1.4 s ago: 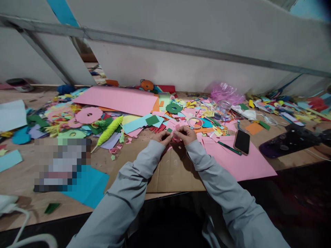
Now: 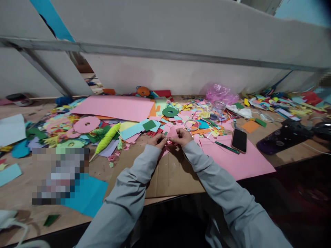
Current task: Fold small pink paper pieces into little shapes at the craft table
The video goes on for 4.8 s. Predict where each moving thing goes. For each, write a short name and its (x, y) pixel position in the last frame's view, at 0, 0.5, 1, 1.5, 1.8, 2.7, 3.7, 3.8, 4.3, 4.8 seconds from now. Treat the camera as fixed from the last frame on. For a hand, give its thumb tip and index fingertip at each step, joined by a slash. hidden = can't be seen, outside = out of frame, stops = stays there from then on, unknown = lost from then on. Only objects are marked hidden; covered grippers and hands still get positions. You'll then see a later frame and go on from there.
small pink paper piece: (172, 134) (172, 140) (168, 133) (158, 128) (160, 128) hidden (160, 126) (161, 126) (164, 127) (164, 128)
left hand: (169, 138)/(167, 141) (170, 142)/(168, 144) (166, 135)/(163, 140) (161, 132)/(157, 138) (161, 132)/(158, 136) unknown
right hand: (168, 140)/(172, 134) (168, 140)/(171, 138) (168, 138)/(172, 138) (178, 129)/(179, 132) (185, 129)/(185, 128) (176, 132)/(178, 128) (176, 130)/(173, 135) (176, 131)/(172, 136) (174, 132)/(171, 139) (173, 133)/(172, 139)

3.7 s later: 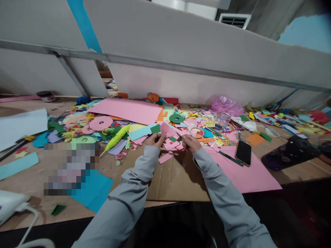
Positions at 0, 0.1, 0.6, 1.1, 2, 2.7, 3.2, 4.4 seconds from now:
small pink paper piece: (167, 130) (168, 130) (171, 132) (171, 132) (174, 135) (175, 137) stops
left hand: (166, 134)/(163, 139) (167, 135)/(163, 139) (169, 136)/(166, 141) (170, 137)/(166, 141) (173, 139)/(169, 145) (176, 142)/(171, 146) (177, 144)/(172, 147) (174, 142)/(171, 145)

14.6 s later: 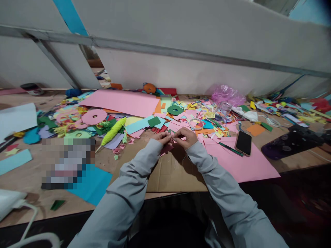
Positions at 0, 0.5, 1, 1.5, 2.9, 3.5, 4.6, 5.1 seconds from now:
left hand: (174, 135)/(172, 138) (175, 140)/(174, 139) (174, 137)/(172, 138) (175, 136)/(172, 138) (170, 131)/(165, 134) (173, 134)/(170, 137) stops

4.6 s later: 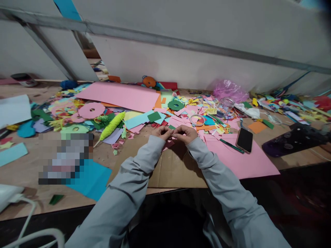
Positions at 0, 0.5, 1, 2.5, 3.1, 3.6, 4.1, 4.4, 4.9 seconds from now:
left hand: (175, 129)/(170, 132) (176, 130)/(171, 132) (175, 130)/(173, 133) (176, 137)/(173, 130) (176, 135)/(174, 135) stops

